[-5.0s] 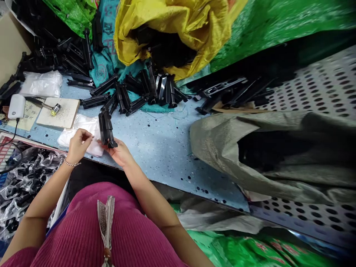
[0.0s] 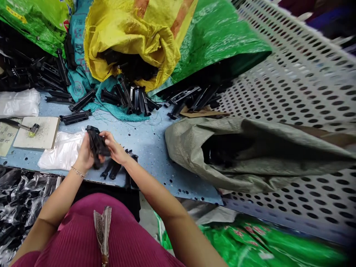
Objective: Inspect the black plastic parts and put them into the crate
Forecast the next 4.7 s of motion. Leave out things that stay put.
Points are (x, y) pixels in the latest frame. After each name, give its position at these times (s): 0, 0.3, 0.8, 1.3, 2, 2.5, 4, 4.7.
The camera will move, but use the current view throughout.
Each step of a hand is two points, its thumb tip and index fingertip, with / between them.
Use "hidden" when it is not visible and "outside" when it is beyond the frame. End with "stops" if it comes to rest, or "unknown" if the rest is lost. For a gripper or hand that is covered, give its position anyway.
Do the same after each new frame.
black plastic part: (97, 145) (105, 151) (95, 145) (125, 168) stops
black plastic part: (124, 95) (124, 95) (124, 95) (118, 104) (99, 143) (109, 163) (112, 165) (112, 165)
black plastic part: (140, 100) (140, 100) (140, 100) (140, 100) (140, 100) (137, 98) (92, 144) (102, 149)
left hand: (90, 134)/(100, 137) (112, 149)/(107, 137) (98, 136)/(96, 133) (108, 142)/(106, 134) (106, 134)/(104, 137) (106, 154)/(101, 143) (95, 142)/(91, 130) (77, 150)/(75, 155)
right hand: (105, 137)/(100, 134) (109, 141)/(112, 138) (104, 152)/(107, 158) (120, 110)/(116, 116) (105, 153)/(105, 155) (134, 105)/(137, 104) (106, 162)/(103, 167) (105, 164)/(102, 159)

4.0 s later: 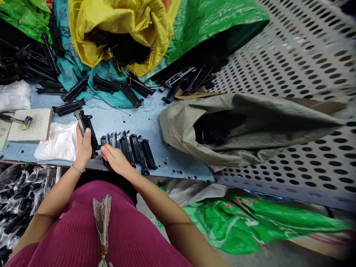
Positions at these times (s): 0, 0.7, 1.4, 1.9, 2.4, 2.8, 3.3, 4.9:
black plastic part: (110, 144) (110, 144) (110, 144) (110, 144) (95, 147) (89, 138) (84, 136) hidden
black plastic part: (87, 132) (90, 140) (74, 158) (33, 178) hidden hidden hidden hidden
small clear plastic bag: hidden (74, 144) (69, 145) (39, 175) hidden hidden hidden hidden
left hand: (89, 129)/(85, 119) (73, 140)/(72, 145) (61, 147)/(68, 132) (42, 197)/(48, 181) (14, 197)/(17, 199) (81, 143)/(78, 146) (66, 142)/(70, 140) (19, 181)/(19, 180)
right hand: (101, 148)/(99, 154) (100, 150)/(97, 146) (90, 155)/(83, 166) (84, 172)/(73, 169) (106, 143)/(102, 139) (95, 144)/(95, 145) (87, 145)/(88, 146) (122, 159)/(125, 147)

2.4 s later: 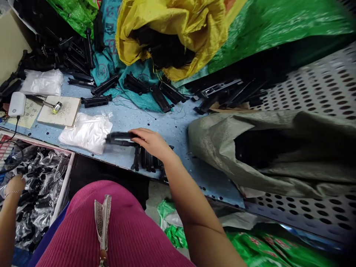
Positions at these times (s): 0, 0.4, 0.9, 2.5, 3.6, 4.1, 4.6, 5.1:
black plastic part: (151, 161) (151, 161) (151, 161) (151, 161) (151, 161) (151, 161) (151, 161) (145, 148)
black plastic part: (140, 158) (140, 158) (140, 158) (140, 149) (115, 125) (105, 142) hidden hidden
black plastic part: (122, 139) (123, 127) (117, 125) hidden hidden hidden hidden hidden
left hand: (32, 172)/(33, 174) (102, 135)/(99, 137) (88, 131)/(93, 130) (39, 159)/(38, 158) (98, 136)/(94, 133) (84, 134)/(92, 120) (57, 176)/(61, 167) (43, 164)/(40, 168)
right hand: (131, 139)/(126, 135) (121, 136)/(120, 138) (112, 137)/(111, 138) (142, 159)/(146, 148) (111, 134)/(109, 133) (109, 149)/(103, 152) (116, 160)/(110, 153) (148, 157)/(148, 151)

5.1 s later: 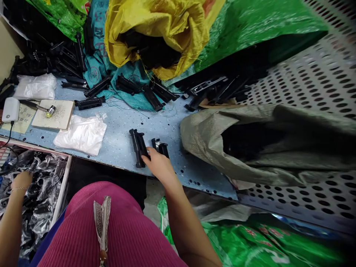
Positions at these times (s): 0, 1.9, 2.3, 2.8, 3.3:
black plastic part: (162, 151) (160, 157) (135, 144) (109, 127) (108, 126)
small clear plastic bag: hidden hidden (83, 135) (89, 138) (89, 136)
right hand: (143, 157)/(143, 151) (164, 162)/(166, 159) (137, 151)/(133, 148) (109, 135)/(105, 136) (109, 134)/(105, 135)

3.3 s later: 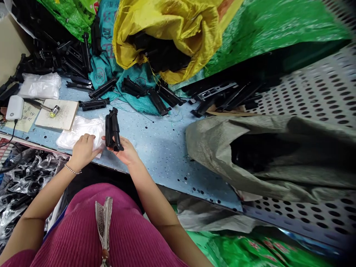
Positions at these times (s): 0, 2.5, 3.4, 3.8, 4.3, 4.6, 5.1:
black plastic part: (93, 105) (93, 105) (132, 129) (132, 144) (138, 146) stops
black plastic part: (103, 88) (103, 88) (103, 88) (103, 88) (110, 108) (123, 133) (123, 130)
left hand: (96, 145)/(95, 142) (38, 173)/(38, 177) (131, 124)/(130, 124) (136, 140)/(130, 131) (109, 119)/(105, 114) (125, 124)/(122, 122) (124, 118)/(120, 116)
right hand: (113, 137)/(108, 138) (98, 106)/(96, 97) (141, 122)/(132, 134) (117, 113)/(117, 117) (110, 122)/(110, 110) (124, 122)/(126, 122) (129, 132)/(130, 130)

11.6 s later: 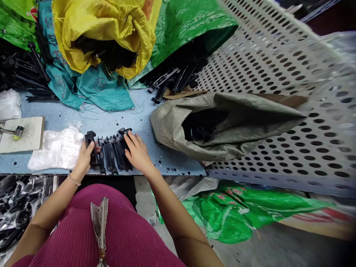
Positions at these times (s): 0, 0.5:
black plastic part: (92, 148) (90, 171)
left hand: (92, 142)/(93, 141) (82, 158)/(86, 161)
right hand: (126, 150)/(123, 136) (106, 168)/(100, 162)

